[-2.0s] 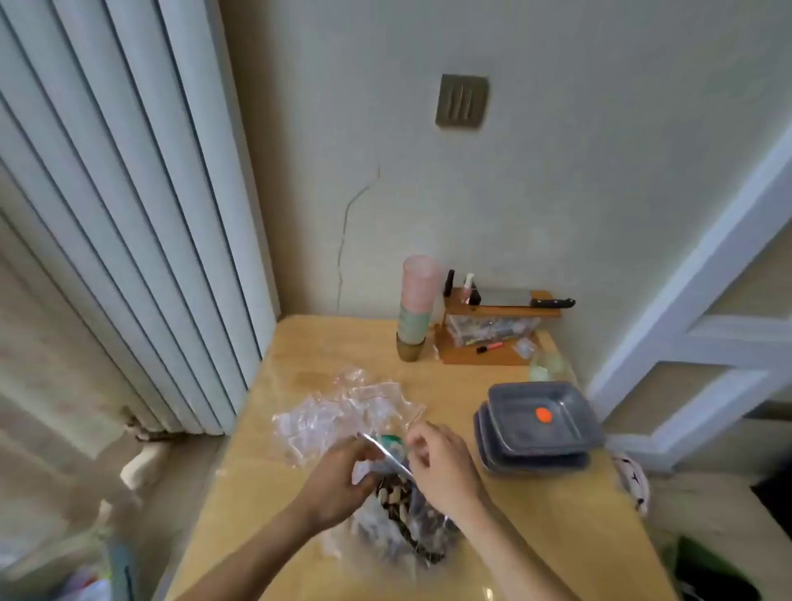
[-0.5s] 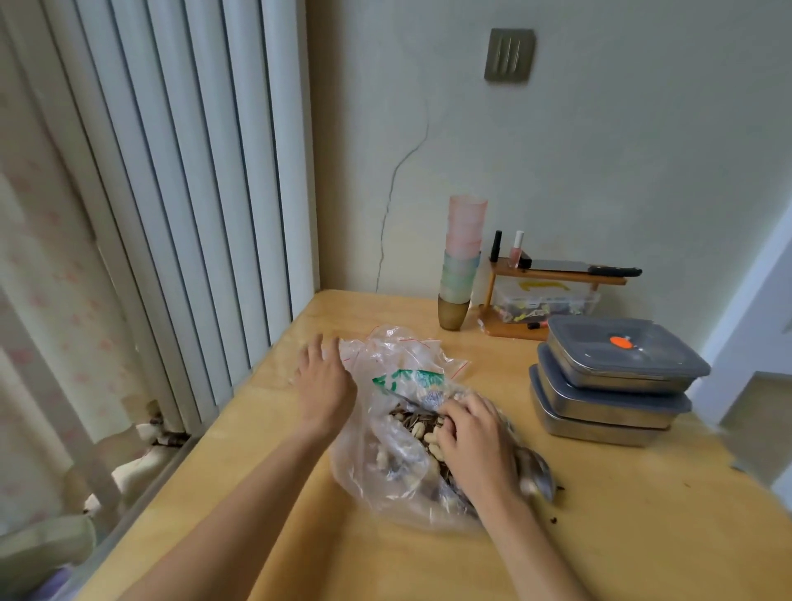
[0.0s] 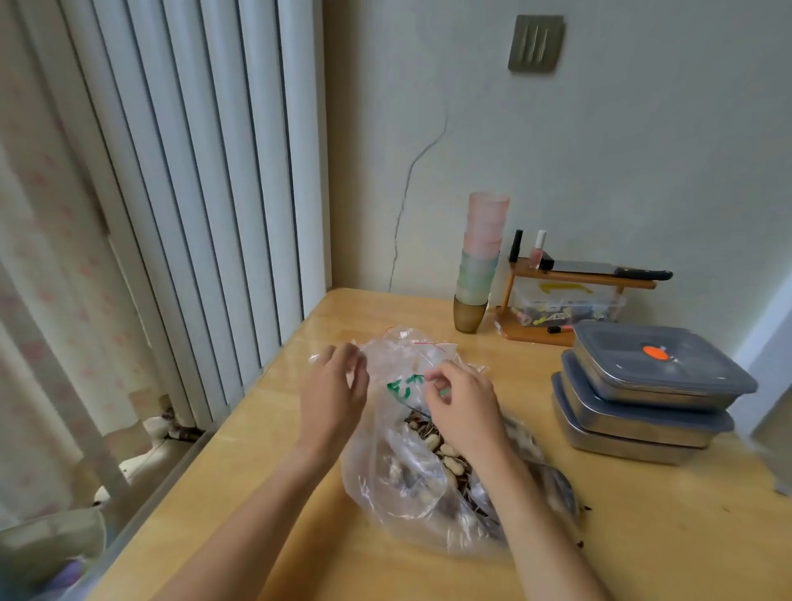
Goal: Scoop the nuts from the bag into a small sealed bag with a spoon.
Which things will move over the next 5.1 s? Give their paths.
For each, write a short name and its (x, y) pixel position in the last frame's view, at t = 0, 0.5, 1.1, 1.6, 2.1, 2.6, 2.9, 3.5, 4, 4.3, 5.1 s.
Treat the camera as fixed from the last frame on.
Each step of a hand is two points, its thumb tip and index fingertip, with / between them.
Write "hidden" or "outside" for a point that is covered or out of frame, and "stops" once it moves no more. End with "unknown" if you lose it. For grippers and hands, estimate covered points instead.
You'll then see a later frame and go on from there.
long-handled metal spoon: (510, 452) (510, 452) (510, 452) (510, 452) (510, 452) (510, 452) (510, 452) (494, 447) (512, 410) (523, 359) (514, 372)
small clear zip bag: (365, 362) (386, 386) (404, 406) (428, 398) (418, 391) (425, 394) (429, 399) (414, 424) stops
left hand: (361, 360)/(363, 363) (381, 368)/(382, 377) (416, 418)/(416, 394) (445, 409)/(443, 380) (428, 397)/(426, 371) (419, 405)/(422, 389) (445, 415)/(434, 382) (442, 433)/(419, 410) (453, 428)/(434, 403) (439, 433)/(422, 415) (442, 429)/(426, 402)
right hand: (431, 380)/(426, 379) (391, 390)/(402, 394) (416, 408)/(404, 389) (434, 380)/(446, 366) (422, 386)/(431, 396) (424, 383)/(427, 386) (423, 386)/(422, 380) (460, 446)/(453, 431) (494, 418)/(493, 416) (506, 345)/(505, 353) (522, 352)/(521, 356)

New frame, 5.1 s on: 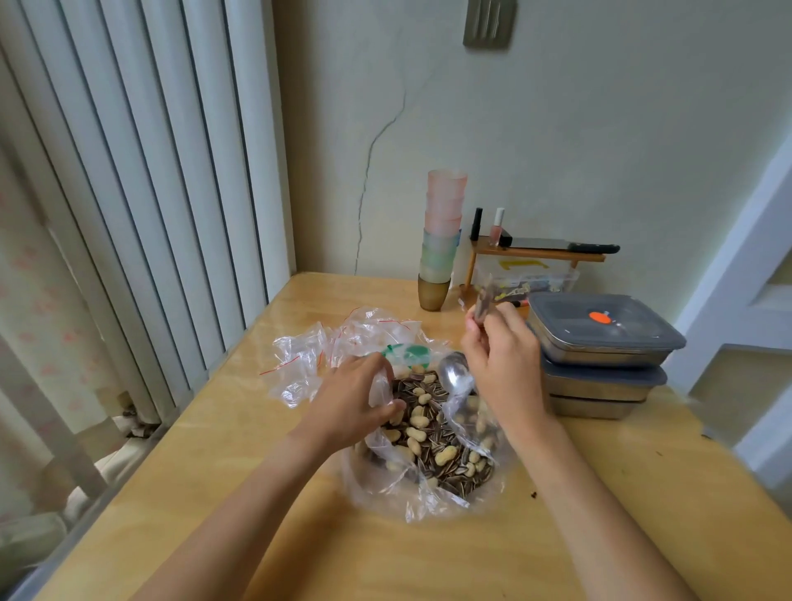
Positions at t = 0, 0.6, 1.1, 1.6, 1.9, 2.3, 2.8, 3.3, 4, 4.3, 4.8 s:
long-handled metal spoon: (470, 341) (429, 351) (458, 368) (477, 340) (475, 334) (470, 341) (461, 324) (424, 318) (405, 301) (404, 294) (400, 300)
small clear zip bag: (381, 394) (375, 393) (376, 396) (389, 391) (392, 389) (399, 394) (408, 391) (405, 390) (407, 382) (400, 380) (401, 385)
left hand: (405, 400)/(389, 375) (399, 398)/(378, 373) (408, 410)/(376, 379) (412, 412)/(391, 367) (422, 411)/(389, 370) (417, 416)/(389, 391) (430, 411)/(396, 400) (437, 410)/(399, 383) (427, 390)/(399, 374) stops
right hand: (477, 321)/(476, 325) (425, 326)/(432, 342) (465, 355)/(451, 370) (503, 312)/(489, 336) (493, 303)/(479, 328) (490, 310)/(477, 334) (477, 285)/(471, 313) (423, 269)/(432, 294) (399, 280)/(410, 288) (403, 267)/(413, 278) (395, 267)/(408, 282)

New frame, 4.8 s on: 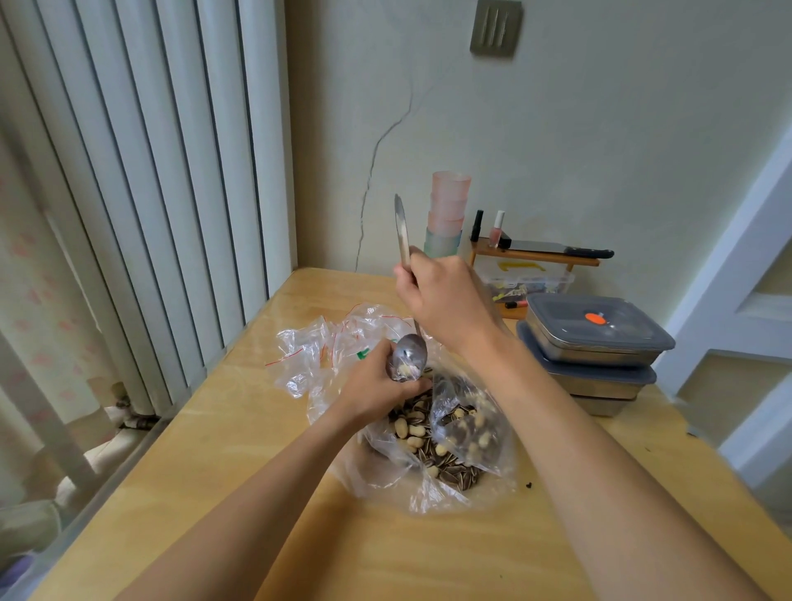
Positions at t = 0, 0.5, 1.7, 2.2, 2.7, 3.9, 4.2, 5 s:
long-handled metal spoon: (411, 295) (397, 297) (481, 301) (436, 336) (457, 347) (479, 354) (492, 328) (454, 306)
small clear zip bag: (403, 378) (399, 375) (402, 371) (389, 372) (397, 389) (388, 385) (399, 386) (423, 383)
left hand: (428, 379)/(399, 366) (433, 367)/(402, 352) (420, 370)/(409, 359) (398, 375)/(390, 360) (402, 393)/(396, 376) (396, 384)/(388, 369) (408, 400)/(391, 373) (439, 397)/(413, 380)
right hand: (404, 263)/(417, 278) (382, 270)/(393, 274) (486, 275)/(486, 296) (433, 312)/(434, 327) (456, 311)/(456, 319) (503, 331)/(487, 347) (516, 301)/(501, 318) (453, 272)/(460, 300)

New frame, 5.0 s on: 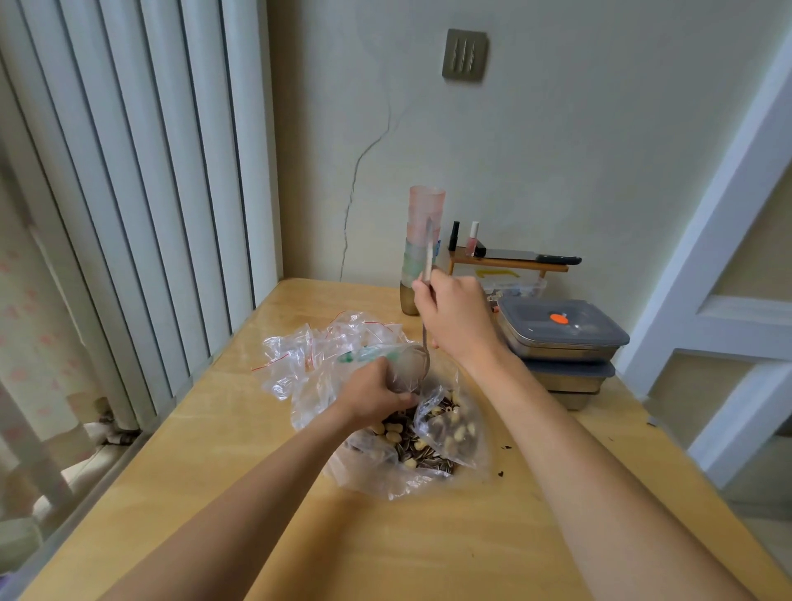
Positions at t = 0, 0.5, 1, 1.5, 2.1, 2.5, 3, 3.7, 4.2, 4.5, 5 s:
long-handled metal spoon: (426, 307) (414, 299) (394, 295) (388, 284) (387, 294) (427, 303) (431, 361) (427, 376) stops
small clear zip bag: (402, 382) (393, 384) (388, 379) (385, 374) (380, 375) (371, 373) (376, 372) (373, 370) (377, 372) (376, 375) (384, 379)
left hand: (417, 395)/(393, 379) (408, 397)/(387, 380) (407, 386)/(387, 368) (406, 378)/(385, 366) (404, 374)/(381, 362) (393, 368)/(366, 361) (399, 378)/(375, 362) (377, 360)/(368, 346) (379, 344)/(375, 353) (378, 344)/(376, 351) (388, 352)/(385, 363)
right hand: (424, 277)/(432, 302) (411, 268)/(419, 291) (388, 270)/(403, 290) (383, 265)/(393, 278) (381, 272)/(390, 286) (430, 275)/(429, 300) (425, 344)/(436, 376) (386, 353)/(386, 350) (384, 343)/(386, 350) (383, 348)/(386, 350) (395, 347)/(399, 362)

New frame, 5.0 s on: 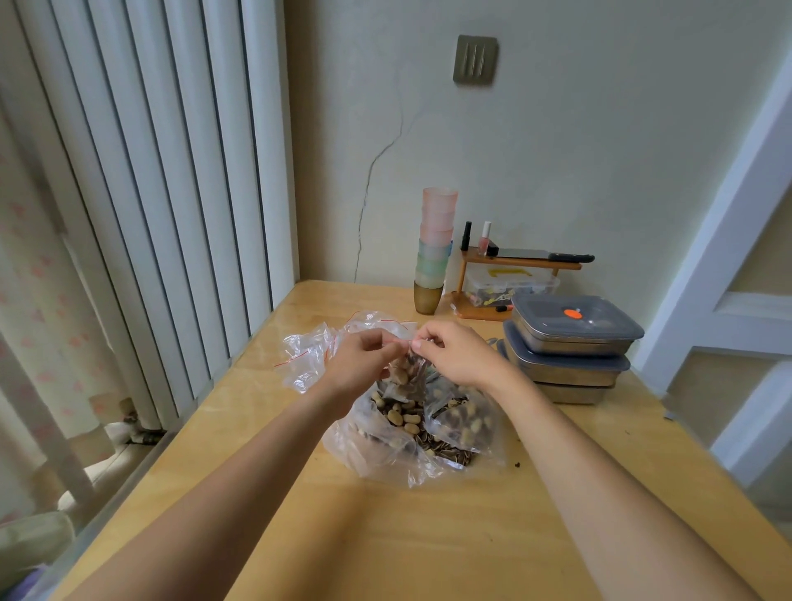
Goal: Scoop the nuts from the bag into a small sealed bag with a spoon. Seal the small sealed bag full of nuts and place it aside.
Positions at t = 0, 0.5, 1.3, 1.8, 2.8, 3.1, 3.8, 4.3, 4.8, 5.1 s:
long-handled metal spoon: (443, 371) (443, 371) (443, 371) (443, 371) (438, 361) (403, 347) (414, 374) (425, 372) (422, 381) (425, 382)
small clear zip bag: (402, 372) (468, 392) (538, 400) stops
small clear zip bag: hidden hidden (322, 347) (322, 347) (310, 345) (327, 335) (379, 334) (383, 336) (377, 336) (375, 335)
left hand: (406, 346)/(402, 357) (459, 365)/(455, 373) (517, 387)/(516, 379) (406, 352)/(413, 345) (308, 374)/(310, 360) (317, 330)/(323, 317) (371, 330)/(364, 327) (371, 325)/(372, 329) (355, 331)/(371, 327) (355, 339)/(369, 331)
right hand: (412, 341)/(416, 355) (469, 359)/(470, 370) (547, 383)/(558, 379) (449, 354)/(444, 350) (447, 337)/(476, 322) (397, 305)/(394, 326) (405, 333)/(401, 334) (403, 316)/(404, 321) (384, 332)/(389, 330) (384, 330)/(387, 327)

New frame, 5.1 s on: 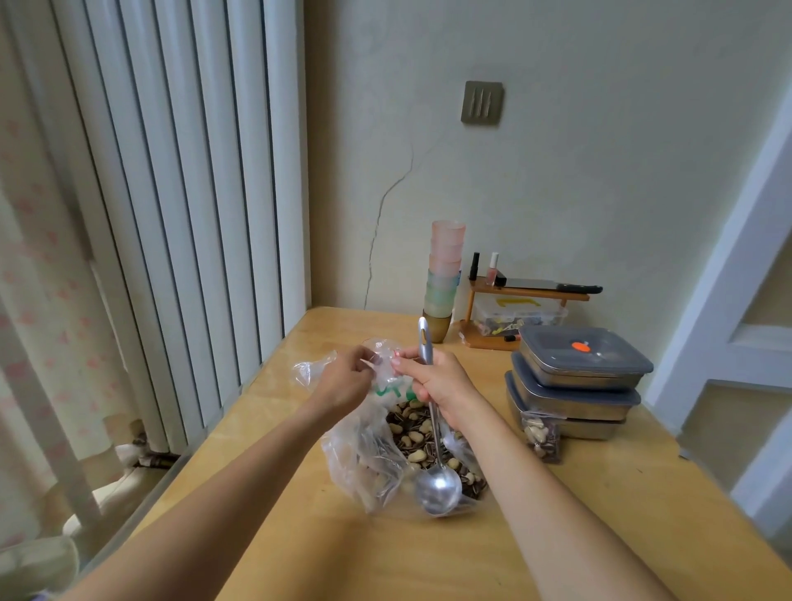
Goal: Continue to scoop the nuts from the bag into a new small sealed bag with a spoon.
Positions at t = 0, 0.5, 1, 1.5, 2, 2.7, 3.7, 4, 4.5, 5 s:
long-handled metal spoon: (433, 415) (438, 411) (453, 376) (459, 363) (448, 377) (433, 366) (465, 387) (473, 384) (477, 374) (475, 373)
small clear zip bag: (385, 367) (393, 376) (396, 420) (386, 405) (399, 416) (393, 413) (406, 409) (398, 401) (405, 413) (416, 416)
left hand: (365, 370)/(378, 362) (404, 380)/(386, 356) (400, 436)/(395, 414) (387, 397)/(381, 374) (404, 423)/(395, 397) (398, 423)/(382, 401) (419, 417)/(407, 396) (415, 406)/(395, 386) (421, 424)/(398, 401) (433, 432)/(409, 396)
right hand: (394, 362)/(397, 358) (401, 350)/(390, 358) (467, 311)/(460, 335) (454, 316)/(456, 326) (433, 331)/(412, 335) (441, 338)/(433, 359) (502, 351)/(485, 366) (515, 346)/(495, 362) (515, 331)/(493, 347) (507, 322)/(488, 343)

